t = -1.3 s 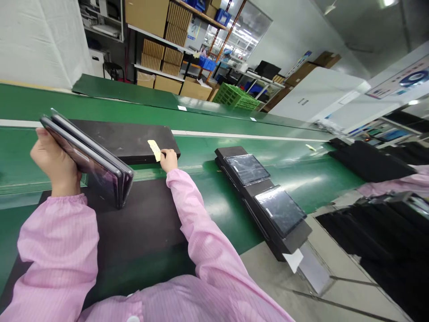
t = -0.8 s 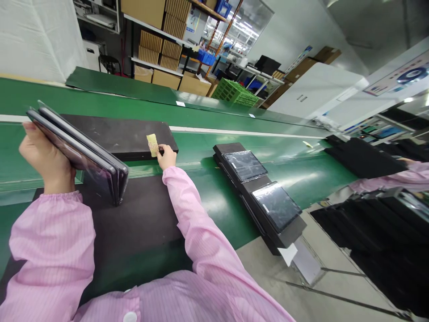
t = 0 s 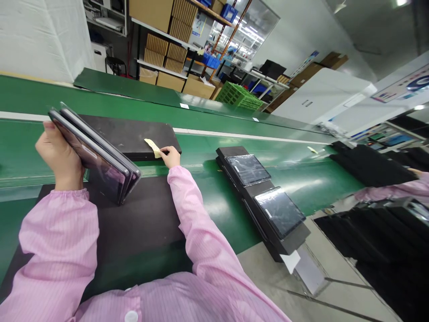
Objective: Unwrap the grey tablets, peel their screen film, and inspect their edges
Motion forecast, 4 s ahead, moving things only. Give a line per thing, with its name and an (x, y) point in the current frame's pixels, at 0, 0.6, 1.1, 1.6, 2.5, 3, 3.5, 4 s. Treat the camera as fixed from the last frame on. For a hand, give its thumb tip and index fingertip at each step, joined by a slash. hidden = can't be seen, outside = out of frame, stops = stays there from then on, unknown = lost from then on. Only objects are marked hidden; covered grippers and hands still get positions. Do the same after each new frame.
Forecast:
grey tablet with screen film: (103, 148) (121, 153) (142, 157) (150, 163) (158, 165) (160, 169) (160, 171) hidden
grey tablet with screen film: (95, 159) (109, 166) (123, 169) (128, 175) (138, 175) (141, 178) (141, 178) hidden
left hand: (41, 119)/(61, 142) (63, 121)/(73, 145) (94, 126)/(95, 149) (108, 132)/(115, 148) (122, 135)/(123, 149) (125, 137)/(115, 156) (123, 136)/(111, 157) unknown
right hand: (158, 151)/(161, 149) (160, 147)/(162, 146) (153, 162)/(150, 168) (164, 176)/(161, 184) (174, 179)/(170, 185) (175, 186)/(171, 191) (189, 187)/(170, 189) (165, 186)/(155, 173)

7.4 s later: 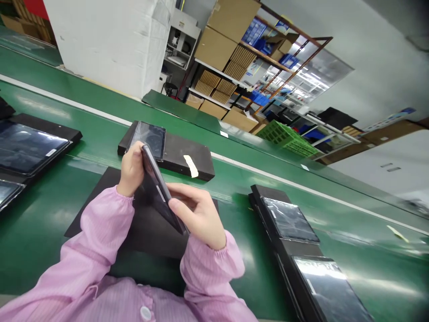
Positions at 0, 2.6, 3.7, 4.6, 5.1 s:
grey tablet with screen film: (160, 190) (160, 206) (169, 237) (125, 216) (120, 207)
black foam tray: (142, 219) (142, 219) (142, 219) (142, 219) (149, 212)
left hand: (136, 149)/(146, 158) (137, 251)/(139, 240) (139, 231)/(135, 233) (107, 213)/(118, 209) (105, 208)/(98, 197)
right hand: (166, 201)/(159, 184) outside (222, 262)/(210, 226) (108, 260)/(94, 246) (216, 238)/(218, 229)

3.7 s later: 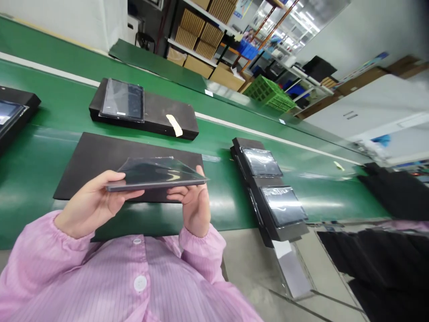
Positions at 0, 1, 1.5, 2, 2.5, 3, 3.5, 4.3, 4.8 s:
grey tablet with screen film: (156, 177) (112, 175) (105, 167) (114, 179) (186, 143) (202, 155) (217, 181) (222, 127) (214, 133)
black foam tray: (131, 159) (131, 159) (147, 166) (160, 172) (233, 120) (219, 131) (224, 137) (217, 106) (210, 117)
left hand: (126, 177)/(122, 178) (92, 170)/(106, 170) (91, 171)/(82, 163) (104, 181)/(94, 178) (185, 167)/(173, 161) (197, 179)/(188, 169) (207, 174)/(198, 166) (163, 131)/(168, 121) (157, 128)/(159, 118)
right hand: (203, 185)/(193, 166) (106, 210)/(88, 202) (202, 181)/(204, 176) (223, 185)/(224, 184) (202, 194)/(194, 177) (214, 188)/(210, 181) (234, 199)/(222, 189) (228, 138)/(224, 137) (224, 139)/(220, 139)

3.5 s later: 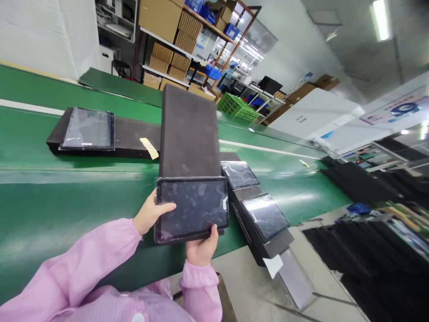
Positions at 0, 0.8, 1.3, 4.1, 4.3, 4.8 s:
grey tablet with screen film: (89, 130) (89, 131) (78, 128) (57, 125) stops
grey tablet with screen film: (192, 207) (195, 146) (190, 151) (176, 147) stops
yellow sticker sheet: (149, 148) (149, 149) (142, 147) (123, 147) stops
black foam tray: (191, 163) (187, 128) (182, 138) (171, 134) stops
stack of black foam trays: (116, 135) (115, 137) (106, 134) (94, 135) stops
black foam tray: hidden hidden hidden (47, 252) (100, 228) (101, 218)
grey tablet with screen film: hidden hidden hidden outside (67, 231) (71, 227)
grey tablet with screen film: hidden hidden hidden (100, 225) (132, 221) (130, 207)
clear screen film with white label: hidden hidden hidden (11, 270) (76, 230) (81, 227)
left hand: (178, 204)/(172, 193) (138, 156)/(142, 145) (131, 154)/(132, 143) outside outside outside
right hand: (212, 223)/(200, 213) (202, 157)/(198, 155) (198, 157)/(196, 156) (144, 221)/(155, 203) (173, 220)/(183, 211) (170, 200)/(183, 191)

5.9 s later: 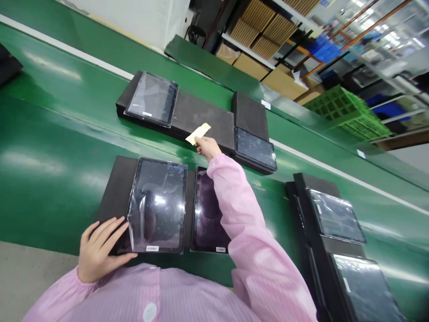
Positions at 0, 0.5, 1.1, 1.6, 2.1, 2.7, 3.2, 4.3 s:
yellow sticker sheet: (198, 133) (186, 111) stops
clear screen film with white label: (158, 205) (158, 205) (158, 204) (144, 228) (154, 259) (156, 207) (162, 206) (180, 213)
left hand: (135, 246)/(128, 223) (135, 247)/(128, 224) (127, 244)/(136, 247) (130, 245)/(132, 243) (128, 243)/(129, 244) (129, 241)/(127, 242) (147, 227)/(150, 220) (195, 254)/(200, 254)
right hand: (194, 134)/(194, 141) (186, 121)/(191, 123) (184, 166)/(181, 168) (147, 282)/(147, 285) outside (176, 159)/(178, 160) (215, 164)/(210, 158) (212, 218)/(207, 216)

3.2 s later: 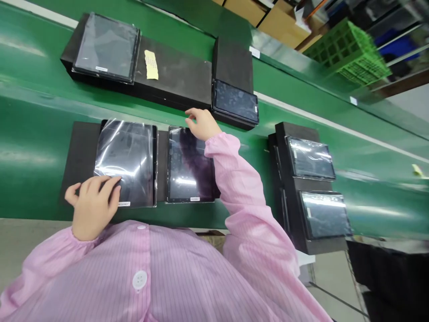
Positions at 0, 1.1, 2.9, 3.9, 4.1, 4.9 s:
grey tablet with screen film: (127, 164) (127, 164) (130, 166) (132, 175) (133, 174) (159, 163)
grey tablet with screen film: (190, 165) (190, 165) (191, 169) (135, 171) (136, 169) (159, 149)
clear screen film with white label: (125, 163) (138, 163) (126, 167) hidden hidden hidden
left hand: (118, 186)/(120, 179) (169, 204)/(175, 204) (106, 197)/(76, 180) (111, 184)/(121, 185) (125, 191)/(127, 184) (82, 151)/(112, 148)
right hand: (187, 121)/(183, 116) (177, 167)/(174, 168) (213, 187)/(213, 189) (158, 191)/(159, 198) (157, 191)/(172, 203) (177, 176)/(185, 162)

